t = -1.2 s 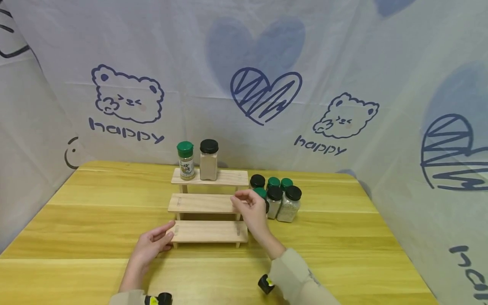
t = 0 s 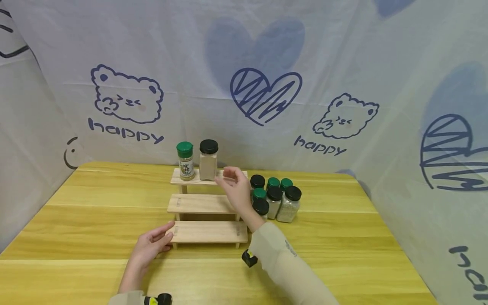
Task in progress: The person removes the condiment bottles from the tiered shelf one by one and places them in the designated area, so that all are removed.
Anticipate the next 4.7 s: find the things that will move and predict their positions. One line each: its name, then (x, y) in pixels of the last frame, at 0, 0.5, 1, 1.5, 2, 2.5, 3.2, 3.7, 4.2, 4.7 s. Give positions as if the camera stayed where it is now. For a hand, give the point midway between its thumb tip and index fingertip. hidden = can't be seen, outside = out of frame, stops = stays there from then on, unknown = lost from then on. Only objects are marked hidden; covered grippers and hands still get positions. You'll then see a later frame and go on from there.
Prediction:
square black-lidded jar of beige powder: (208, 160) (208, 160) (208, 160) (209, 161) (212, 163) (217, 164) (226, 180) (232, 194) (240, 206) (248, 220)
right hand: (219, 172) (215, 161) (211, 160) (212, 161) (213, 163) (218, 164) (228, 180) (233, 193) (240, 205) (248, 219)

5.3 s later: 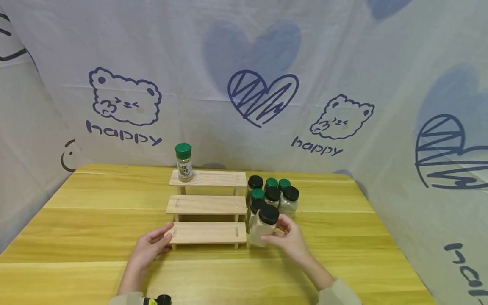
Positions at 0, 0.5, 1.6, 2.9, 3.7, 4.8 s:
square black-lidded jar of beige powder: (264, 225) (275, 222) (274, 220) stops
right hand: (263, 225) (274, 220) (273, 219) (274, 218) (277, 223) (257, 222)

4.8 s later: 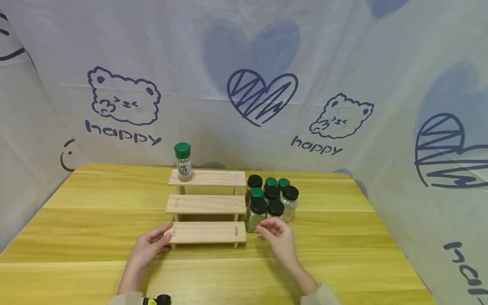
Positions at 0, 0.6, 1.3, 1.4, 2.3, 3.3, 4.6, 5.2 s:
green-capped labeled spice bottle: (183, 162) (183, 162) (183, 162) (183, 162) (183, 162) (184, 162) (187, 164) (206, 170)
right hand: (256, 222) (241, 214) (227, 204) (225, 203) (209, 186) (191, 163) (187, 167) (202, 173)

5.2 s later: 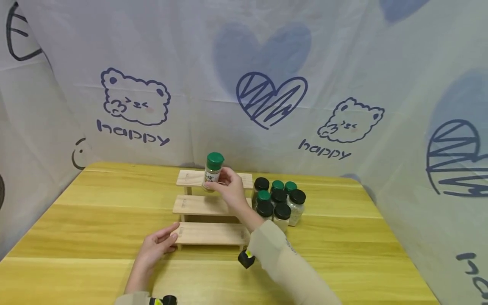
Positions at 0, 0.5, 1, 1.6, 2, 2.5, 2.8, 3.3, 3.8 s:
green-capped labeled spice bottle: (213, 171) (224, 186) (244, 208) (276, 231) (297, 235) (305, 227) (303, 223) (298, 222) (295, 223)
right hand: (209, 174) (221, 187) (240, 208) (268, 229) (287, 233) (297, 225) (295, 222) (291, 222) (288, 224)

